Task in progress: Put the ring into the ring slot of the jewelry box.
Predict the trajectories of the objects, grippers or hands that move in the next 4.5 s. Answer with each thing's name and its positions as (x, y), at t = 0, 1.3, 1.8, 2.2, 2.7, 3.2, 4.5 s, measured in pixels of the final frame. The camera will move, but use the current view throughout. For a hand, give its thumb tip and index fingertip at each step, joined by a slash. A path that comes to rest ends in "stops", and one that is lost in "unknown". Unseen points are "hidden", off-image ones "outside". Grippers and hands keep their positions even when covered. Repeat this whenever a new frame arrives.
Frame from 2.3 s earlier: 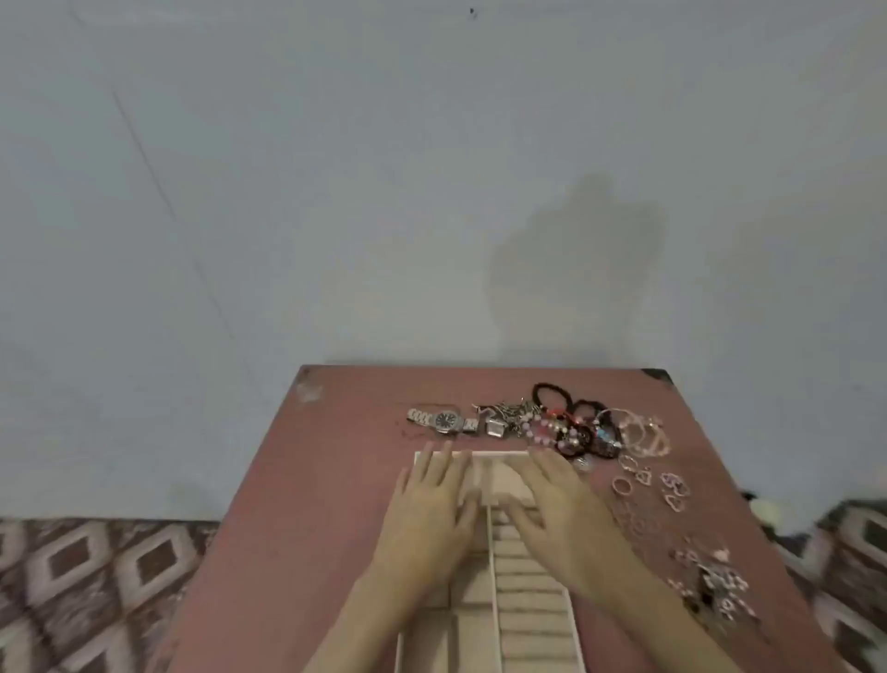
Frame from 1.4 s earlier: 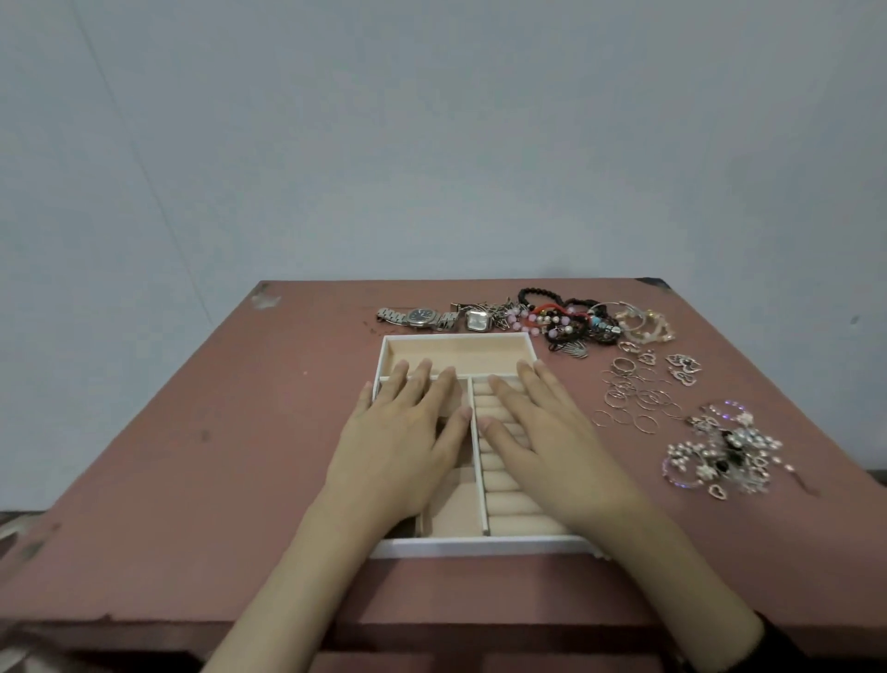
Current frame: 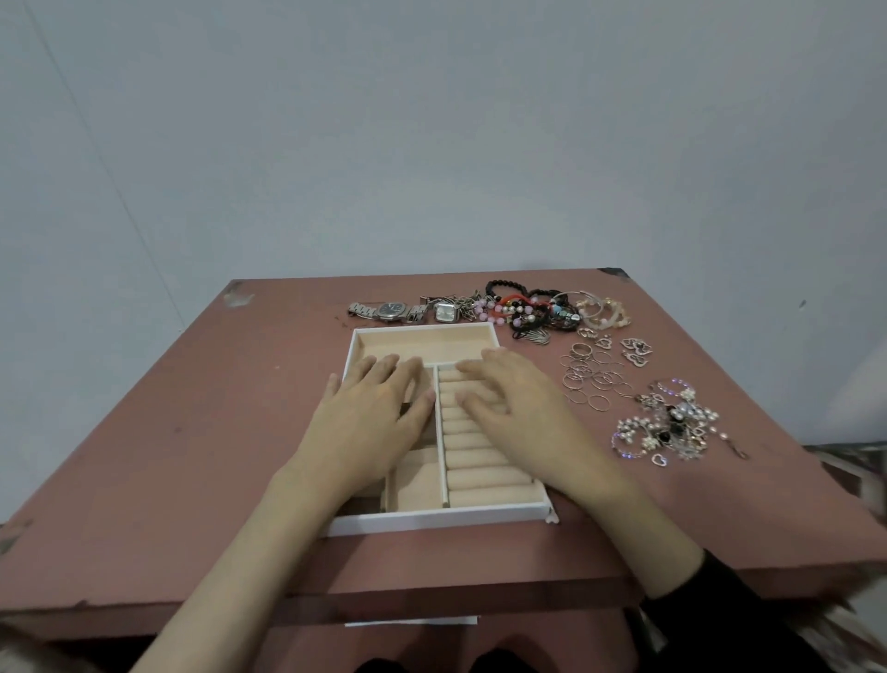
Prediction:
ornate metal ring: (581, 350) hidden (453, 353) (463, 368) stops
chunky metal ring: (588, 333) (619, 299) (487, 324) (484, 332) (486, 332) (478, 347) (479, 373)
left hand: (429, 387)/(421, 354) (584, 326)/(583, 324) (451, 351)/(454, 358) (464, 366)/(466, 368) (465, 371)/(470, 364) (455, 370)/(461, 367) (462, 367)/(466, 368)
right hand: (459, 387)/(453, 356) (626, 304)/(624, 299) (490, 310)/(485, 314) (486, 317)/(480, 322) (487, 318)/(483, 326) (480, 332)/(473, 337) (481, 372)/(476, 372)

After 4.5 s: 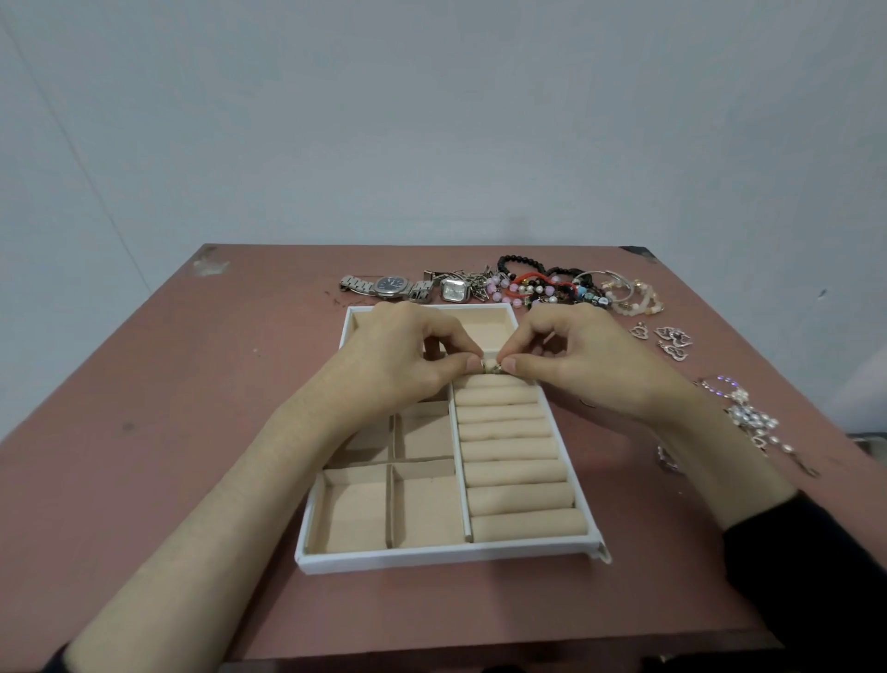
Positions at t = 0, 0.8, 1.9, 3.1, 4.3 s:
thin silver ring: hidden hidden hidden (600, 363) (473, 399)
thin silver ring: (596, 400) (596, 400) (596, 400) (613, 397) (498, 357)
left hand: (481, 358)/(485, 358) (463, 340)/(488, 341) (608, 397)/(595, 379) (606, 364)/(607, 353) (484, 398)/(486, 386)
right hand: (502, 364)/(497, 364) (541, 351)/(495, 347) (639, 339)/(634, 334) (625, 408)/(636, 395) (497, 366)/(501, 360)

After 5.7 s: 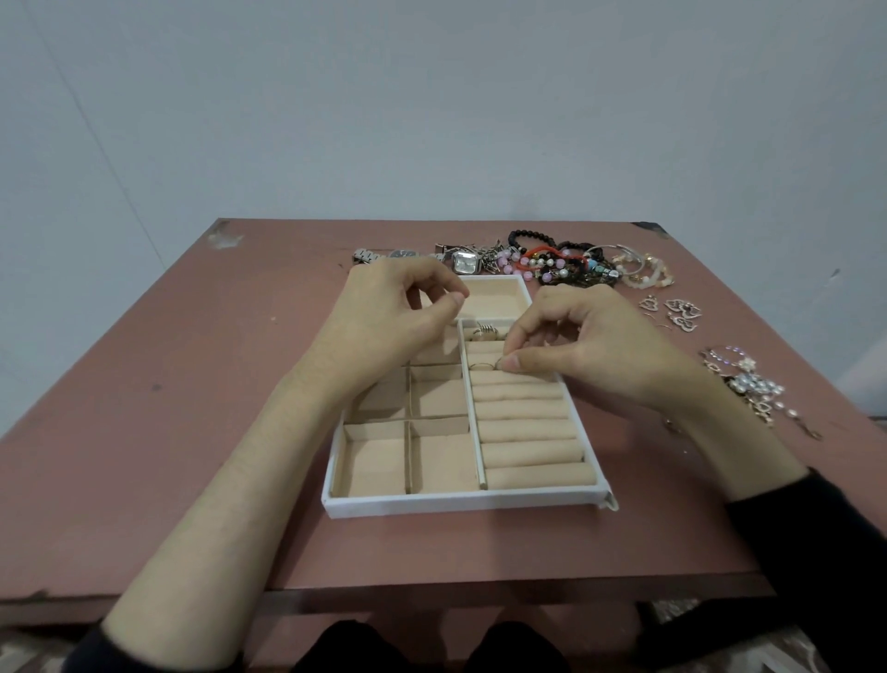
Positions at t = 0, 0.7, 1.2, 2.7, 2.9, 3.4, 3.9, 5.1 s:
thin silver ring: hidden hidden hidden (534, 316) (490, 322) (486, 322) (487, 324) (500, 379)
thin silver ring: hidden hidden (623, 345) (588, 304) (539, 340) (530, 361) stops
left hand: (460, 292)/(472, 296) (460, 292)/(474, 295) (599, 328)/(601, 324) (536, 311)/(536, 310) (493, 311)/(492, 306) (488, 311)/(486, 312) (489, 314)/(487, 313) (498, 377)/(504, 376)
right hand: (494, 370)/(504, 357) (498, 362)/(504, 355) (650, 305)/(653, 306) (587, 307)/(589, 308) (538, 338)/(546, 341) (530, 360)/(533, 358) (529, 353)/(531, 348) (556, 311)/(550, 308)

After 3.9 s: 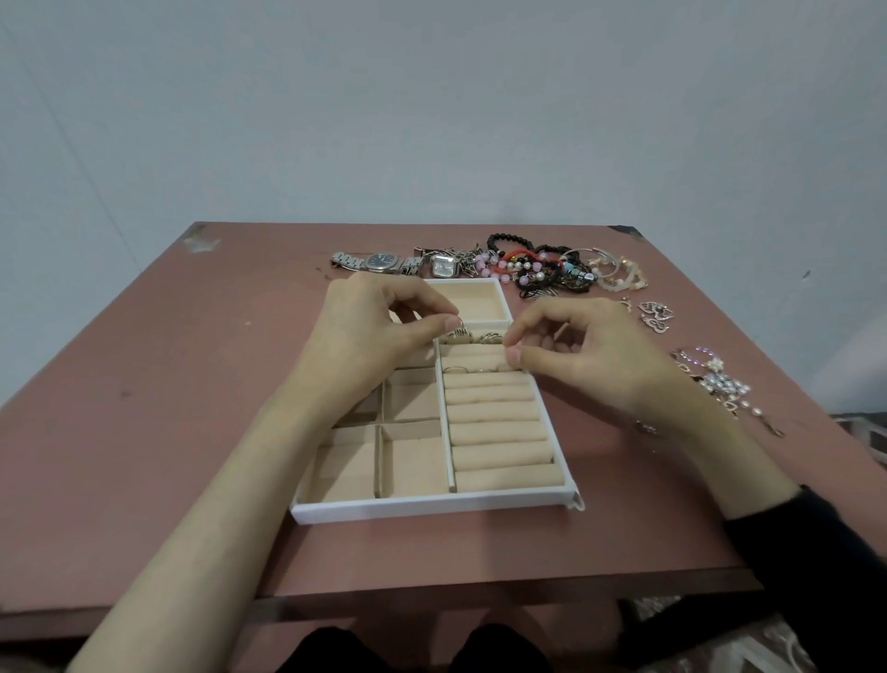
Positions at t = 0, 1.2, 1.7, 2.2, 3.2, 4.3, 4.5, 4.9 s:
thin silver ring: (460, 327) (473, 382) (472, 383) (468, 385) hidden hidden hidden hidden
thin silver ring: hidden hidden hidden hidden hidden hidden (571, 294) (541, 268)
thin silver ring: hidden hidden hidden hidden hidden (585, 340) (585, 339) (604, 316)
left hand: (462, 317)/(460, 316) (470, 380)/(477, 379) (469, 378)/(475, 374) (459, 367)/(471, 380) (602, 346)/(590, 327) (575, 275)/(572, 280) (574, 271)/(570, 274) (540, 255)/(538, 264)
right hand: (503, 356)/(504, 351) (528, 314)/(522, 312) (529, 315)/(522, 312) (533, 313)/(524, 311) (643, 288)/(636, 286) (581, 338)/(586, 331) (592, 328)/(590, 328) (606, 302)/(602, 312)

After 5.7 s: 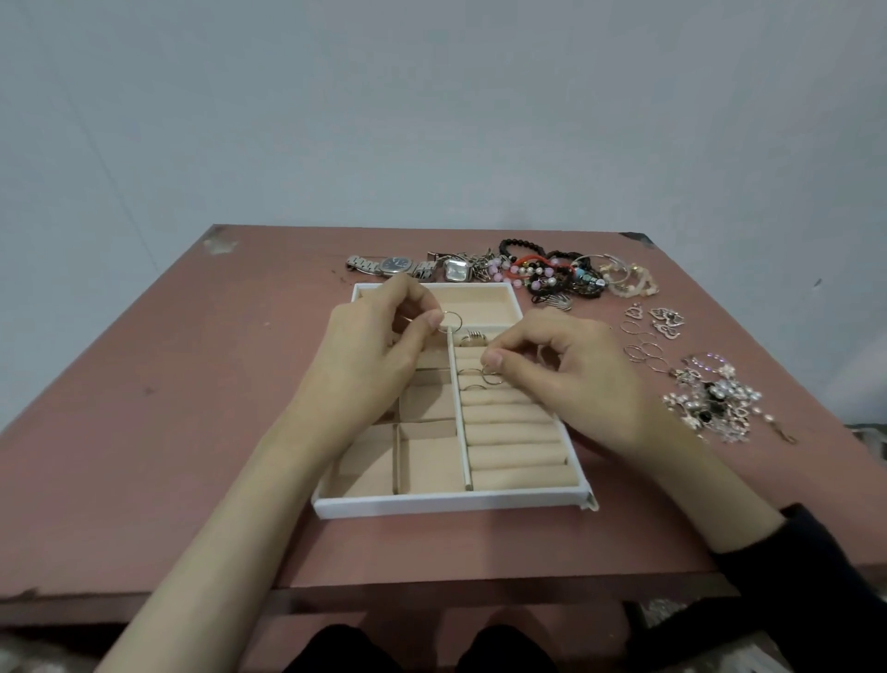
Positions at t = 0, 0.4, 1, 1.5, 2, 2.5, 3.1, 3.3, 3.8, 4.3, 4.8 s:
thin silver ring: (452, 322) (453, 326) (477, 333) (528, 377) (530, 384) (533, 384) hidden hidden hidden hidden hidden
thin silver ring: hidden hidden hidden hidden hidden hidden (636, 354) (636, 354) (638, 356) (624, 354) (616, 353)
thin silver ring: hidden hidden hidden hidden hidden hidden hidden hidden (653, 350) (641, 348) (636, 347)
left hand: (438, 309)/(440, 317) (439, 311)/(443, 320) (467, 319)/(466, 327) (528, 357)/(521, 363) (524, 368)/(536, 367) (493, 372)/(522, 378) (567, 306)/(597, 299) (618, 322)/(631, 310) (645, 350)/(635, 341) (630, 346)/(634, 343) (618, 339)/(621, 340)
right hand: (481, 356)/(483, 364) (485, 376)/(485, 376) (524, 306)/(528, 267) (528, 305)/(529, 270) (531, 303)/(529, 271) (548, 281)/(537, 268) (675, 294)/(668, 282) (663, 340)/(651, 336) (676, 339)/(653, 332) (628, 348)/(648, 351) (627, 352)/(645, 356)

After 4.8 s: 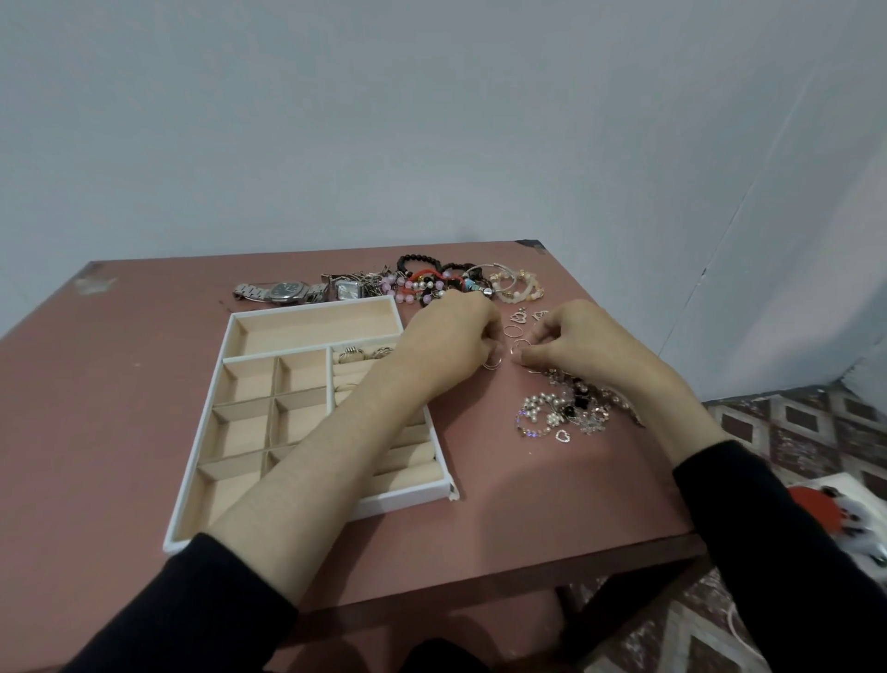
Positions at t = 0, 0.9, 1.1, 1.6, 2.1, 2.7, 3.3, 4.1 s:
thin silver ring: (493, 359) (338, 365) (319, 393) (320, 430) (314, 436) (318, 429) stops
thin silver ring: (516, 351) (427, 377) (412, 380) (355, 394) (340, 411) (343, 426) (356, 416) (358, 417)
left hand: (497, 345)/(500, 346) (339, 342)/(343, 352) (330, 368)/(331, 377) (333, 414)/(332, 418) (336, 426)/(318, 434) (257, 366)/(285, 368) (269, 363)/(300, 366) (263, 364)/(292, 367)
right hand: (507, 357)/(524, 358) (419, 366)/(420, 374) (404, 370)/(403, 379) (349, 392)/(352, 399) (337, 408)/(331, 406) (336, 426)/(333, 418) (360, 407)/(350, 404) (357, 406)/(356, 407)

